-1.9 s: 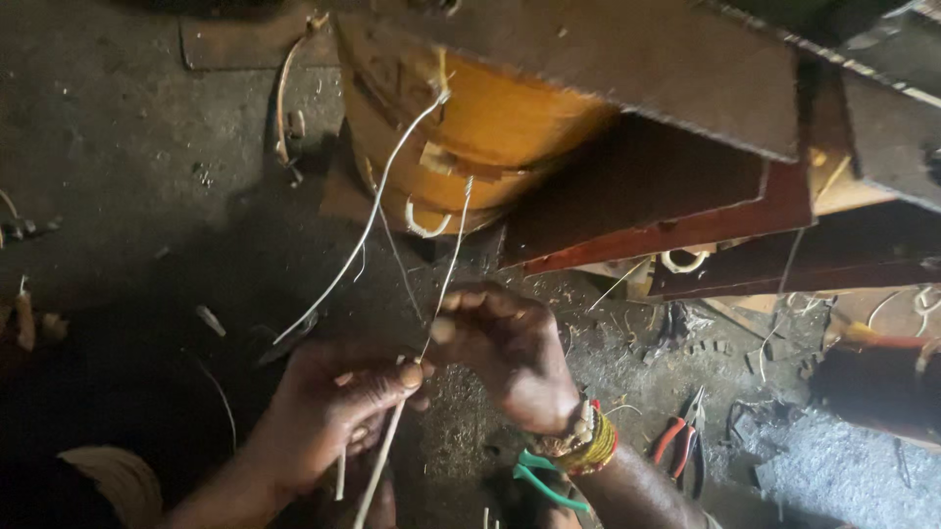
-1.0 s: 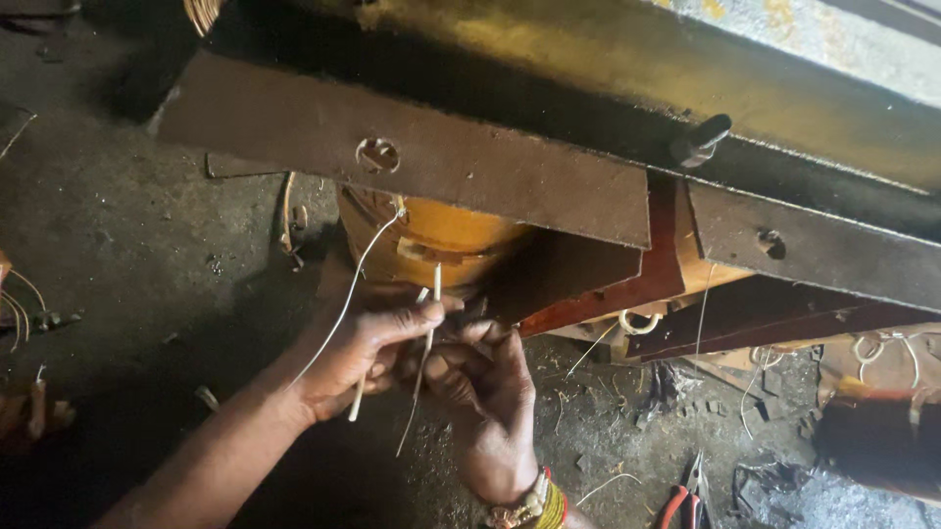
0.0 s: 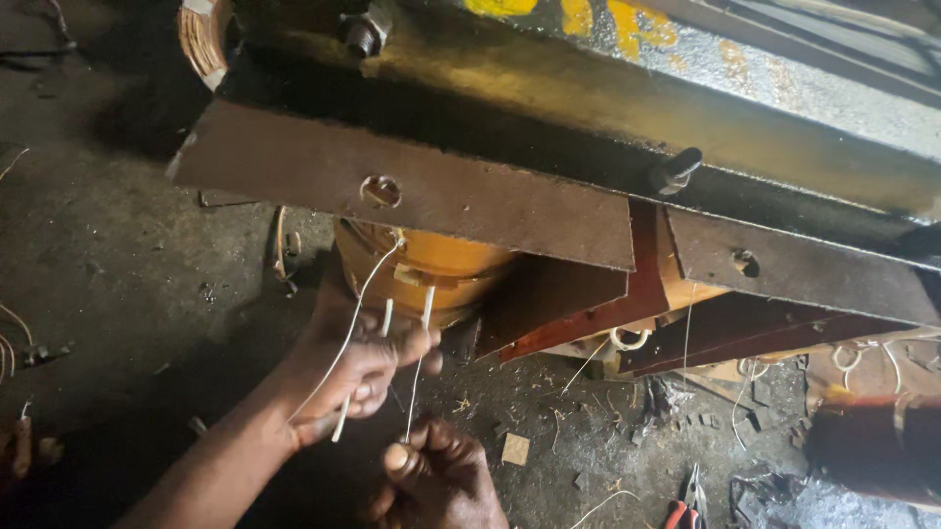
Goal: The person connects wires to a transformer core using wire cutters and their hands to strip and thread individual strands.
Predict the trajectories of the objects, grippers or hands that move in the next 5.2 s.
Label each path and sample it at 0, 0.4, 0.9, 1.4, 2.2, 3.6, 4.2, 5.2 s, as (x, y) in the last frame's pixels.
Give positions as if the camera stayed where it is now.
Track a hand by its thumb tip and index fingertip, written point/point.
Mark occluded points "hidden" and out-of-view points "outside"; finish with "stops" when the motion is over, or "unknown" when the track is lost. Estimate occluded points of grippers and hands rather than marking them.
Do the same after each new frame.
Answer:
white insulating sleeve: (428, 310) (423, 307) (423, 307) (423, 307) (423, 307) (423, 307) (435, 302) (403, 300)
white insulating sleeve: (362, 370) (316, 426) (338, 470) (351, 466) (361, 454) (363, 297) (357, 302) (357, 294)
thin bare lead wire: (413, 397) (401, 398) (401, 398) (401, 398) (401, 398) (401, 398) (412, 368) (370, 330)
thin bare lead wire: hidden hidden (347, 340) (347, 340) (348, 333) (361, 356) (350, 368) hidden
left hand: (424, 337)/(406, 264) (315, 336)/(350, 343) (330, 412)/(354, 402) (355, 433)/(364, 416) (359, 396)/(379, 398) (364, 310)/(374, 301) (361, 336)/(376, 338) (368, 300)/(396, 312)
right hand: (393, 452)/(399, 452) (467, 391)/(439, 405) (363, 364)/(364, 359) (357, 390)/(363, 380) (373, 357)/(375, 377) (391, 380)/(403, 375) (438, 334)/(437, 334) (388, 323)/(398, 323)

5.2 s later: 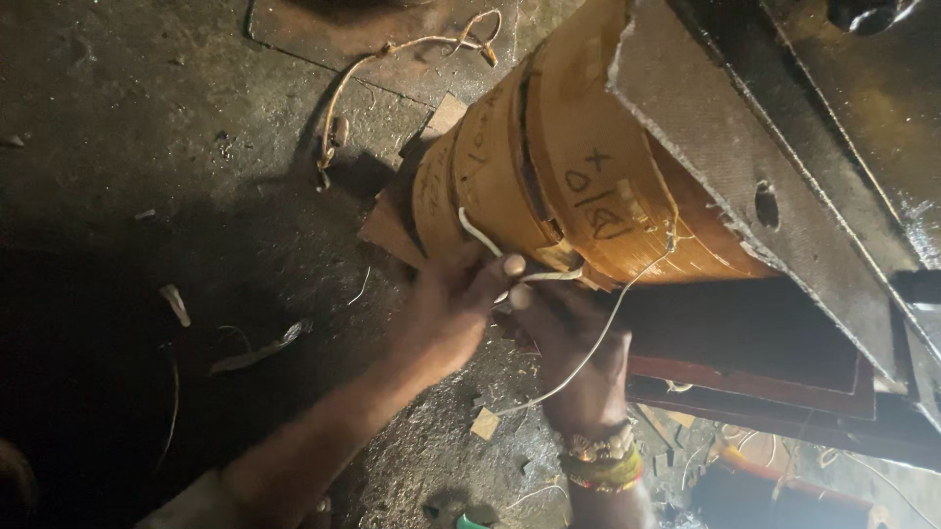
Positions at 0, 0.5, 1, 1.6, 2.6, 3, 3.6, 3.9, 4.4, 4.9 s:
white insulating sleeve: (553, 275) (552, 266) (556, 264) (560, 266) (575, 259) stops
white insulating sleeve: (479, 237) (484, 238) (484, 237) (489, 239) (504, 231) (504, 231) (504, 231) (504, 231) (504, 231) hidden
thin bare lead wire: (504, 295) (518, 288) (518, 285) (527, 284) (516, 263) (529, 271) (527, 272) (533, 271) (557, 317) hidden
thin bare lead wire: hidden hidden hidden hidden (542, 268) (544, 274) (546, 282) (555, 282) (561, 279) hidden
left hand: (510, 257)/(518, 276) (510, 277)/(504, 278) (512, 273)/(505, 280) (513, 270)/(514, 278) (497, 271)/(495, 266) (575, 327)/(573, 313) (505, 296)/(503, 270) (521, 298)/(521, 290) (551, 337)/(564, 304) (565, 309)/(575, 219)
right hand: (519, 292)/(515, 289) (541, 294)/(549, 295) (539, 282)/(541, 274) (547, 295)/(549, 275) (554, 280)/(562, 274) (520, 282)/(494, 283) (547, 306)/(554, 278) (564, 304)/(551, 282) (582, 305)/(619, 291) (547, 301)/(578, 278)

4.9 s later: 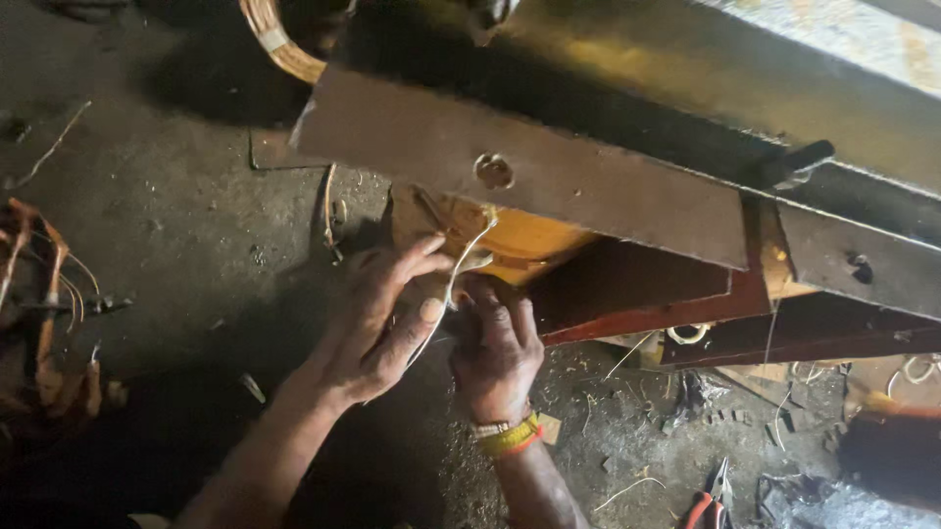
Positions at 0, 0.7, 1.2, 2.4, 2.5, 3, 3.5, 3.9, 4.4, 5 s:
thin bare lead wire: hidden hidden (441, 326) (442, 334) (442, 333) (451, 316) (450, 308) (456, 284) stops
left hand: (432, 305)/(428, 233) (394, 307)/(407, 222) (394, 299)/(421, 230) (405, 315)/(427, 242) (408, 316)/(428, 241) (405, 316)/(427, 244) (406, 317)/(429, 245) stops
right hand: (465, 303)/(473, 277) (475, 288)/(474, 273) (478, 314)/(476, 299) (455, 316)/(439, 314) (485, 315)/(480, 306) (471, 315)/(455, 314) (488, 296)/(454, 289) (479, 285)/(450, 290) (473, 300)/(461, 276) (470, 290)/(456, 284)

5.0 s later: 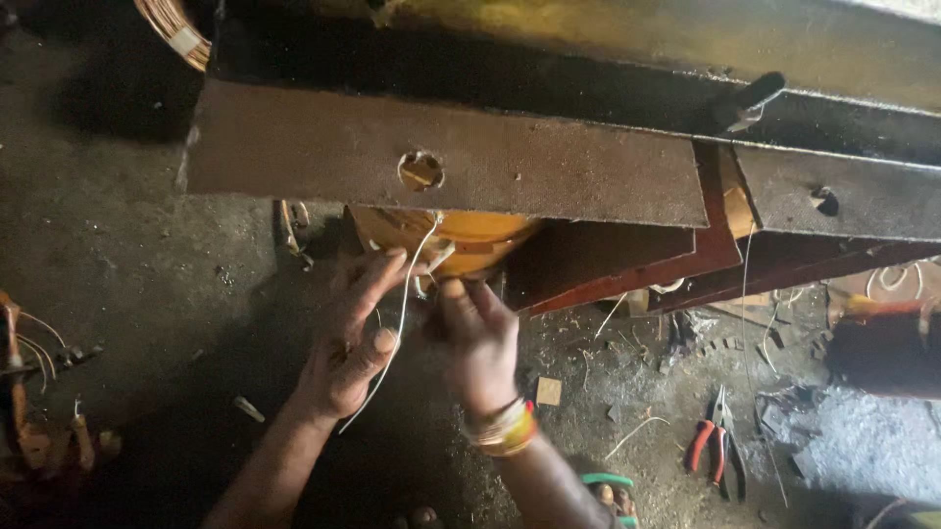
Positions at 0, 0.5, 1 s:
thin bare lead wire: (434, 285) (444, 319) (441, 344)
right hand: (452, 284)/(437, 279) (459, 291)/(441, 286) (479, 314)/(460, 300)

